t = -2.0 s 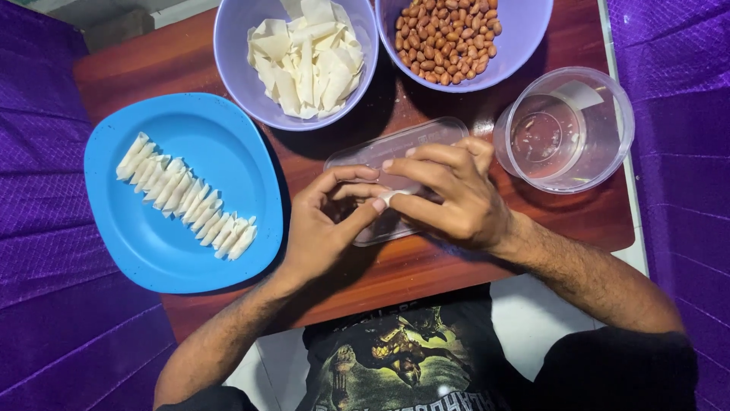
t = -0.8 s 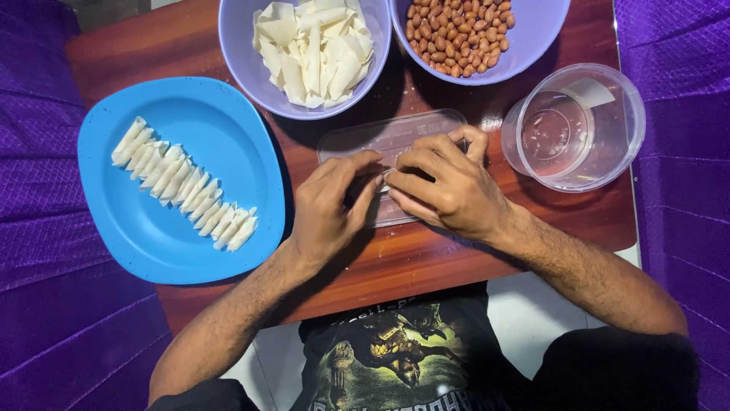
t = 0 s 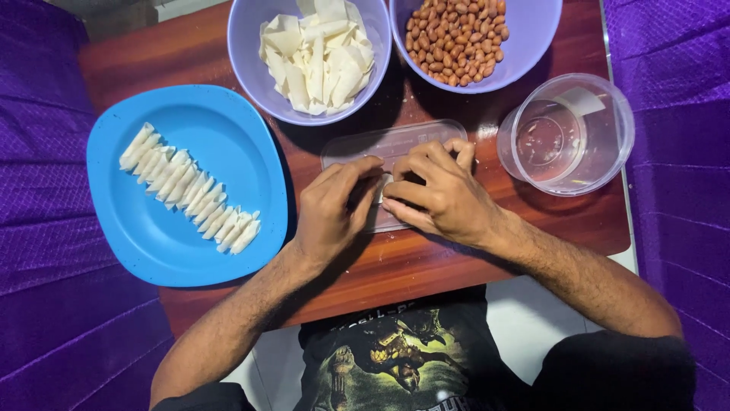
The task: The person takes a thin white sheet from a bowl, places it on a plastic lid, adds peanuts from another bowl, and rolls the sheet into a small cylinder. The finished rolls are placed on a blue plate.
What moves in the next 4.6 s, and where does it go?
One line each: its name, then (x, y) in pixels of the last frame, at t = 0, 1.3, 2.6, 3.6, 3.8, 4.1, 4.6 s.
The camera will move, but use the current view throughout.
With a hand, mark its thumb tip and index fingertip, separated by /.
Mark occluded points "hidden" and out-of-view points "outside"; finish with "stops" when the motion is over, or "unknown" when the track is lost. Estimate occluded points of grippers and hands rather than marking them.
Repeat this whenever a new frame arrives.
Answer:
thin white pastry sheet: (384, 188) (388, 171) (394, 165) stops
left hand: (378, 178)/(383, 164) (388, 191)/(391, 169) (418, 42)/(415, 37) outside outside outside (429, 70)/(439, 6)
right hand: (384, 197)/(388, 191) (474, 51)/(456, 30) outside (477, 44)/(479, 25) (445, 74)/(443, 27) (457, 39)/(459, 23) (492, 9)/outside

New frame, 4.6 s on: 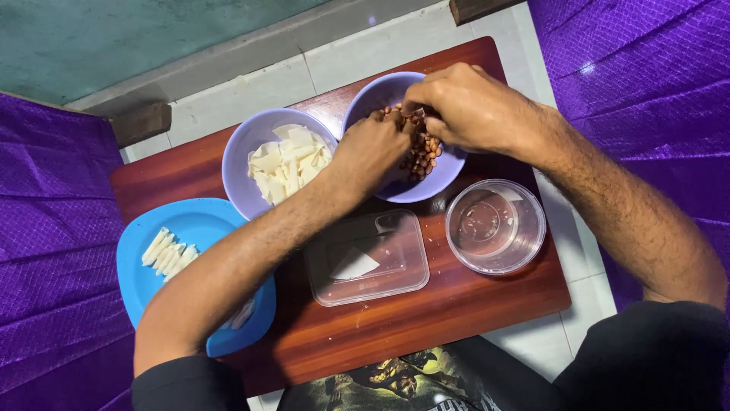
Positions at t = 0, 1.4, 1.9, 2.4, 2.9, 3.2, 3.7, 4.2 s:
pinch of peanuts: hidden (401, 101) (410, 110) (420, 122) (391, 186) (376, 220) (354, 271) (354, 269)
left hand: (397, 160)/(398, 112) (379, 114)/(383, 112) (383, 136)/(383, 131) (392, 133)/(402, 113) (350, 270)/(351, 259) (344, 276)/(347, 269) (346, 270)/(348, 267) (350, 265)/(348, 264)
right hand: (430, 127)/(420, 119) (408, 115)/(411, 123) (414, 116)/(418, 112) (435, 114)/(427, 108) (389, 240)/(377, 235) (368, 271)/(358, 270) (360, 270)/(362, 267) (358, 270)/(359, 267)

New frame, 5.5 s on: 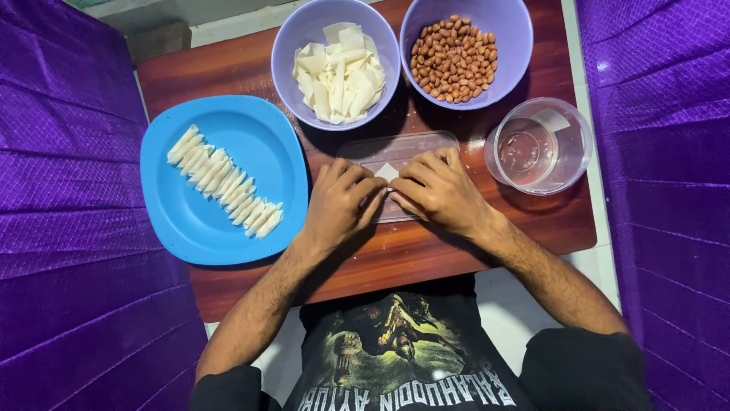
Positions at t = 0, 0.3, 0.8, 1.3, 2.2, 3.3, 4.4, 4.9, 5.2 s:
left hand: (382, 187)/(383, 182) (388, 195)/(385, 184) (384, 191)/(385, 187) (386, 191)/(385, 188) (385, 196)/(383, 195) stops

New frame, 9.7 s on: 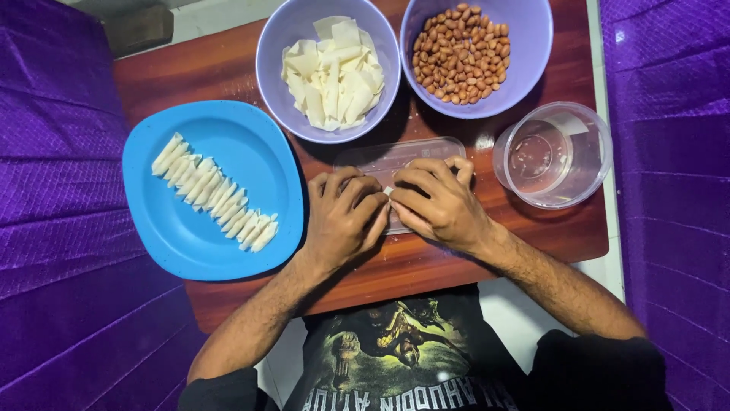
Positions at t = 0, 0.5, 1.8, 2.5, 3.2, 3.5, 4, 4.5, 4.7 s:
thin white pastry sheet: (388, 192) (390, 192) (397, 218) (418, 221) (453, 218) (451, 222) (453, 228) (445, 228) (441, 229)
left hand: (387, 198)/(384, 198) (387, 198)/(386, 198) (409, 249)/(407, 228) (428, 229)/(427, 221) (463, 228)/(460, 226) (462, 232)/(456, 230) (452, 239)/(449, 236) (448, 240)/(443, 235) (446, 242)/(441, 237)
right hand: (393, 197)/(390, 193) (394, 195)/(393, 190) (422, 226)/(422, 216) (483, 207)/(524, 166) (532, 191)/(554, 171) (500, 242)/(504, 230) (494, 240)/(482, 234) (484, 245)/(468, 235) (478, 240)/(463, 234)

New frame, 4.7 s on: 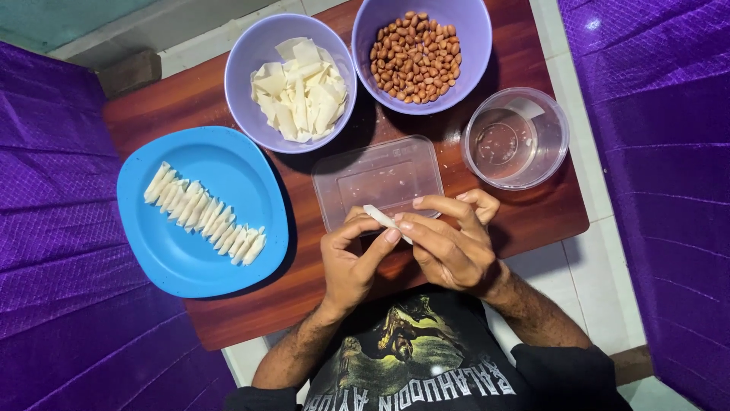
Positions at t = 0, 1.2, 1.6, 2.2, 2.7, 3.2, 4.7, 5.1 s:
thin white pastry sheet: (387, 223) (361, 223) (361, 228) (369, 223) (376, 234) (382, 234) stops
left hand: (399, 235)/(395, 230) (379, 231)/(373, 228) (375, 234)/(374, 232) (382, 231)/(382, 228) (391, 245)/(374, 206) (390, 242)/(371, 206) (388, 244)/(366, 205) (386, 239)/(365, 202)
right hand: (417, 229)/(400, 224) (391, 228)/(374, 225) (392, 226)/(372, 219) (380, 241)/(394, 255) (385, 238)/(408, 261) (385, 240)/(409, 265) (383, 245)/(419, 261) (381, 239)/(415, 257)

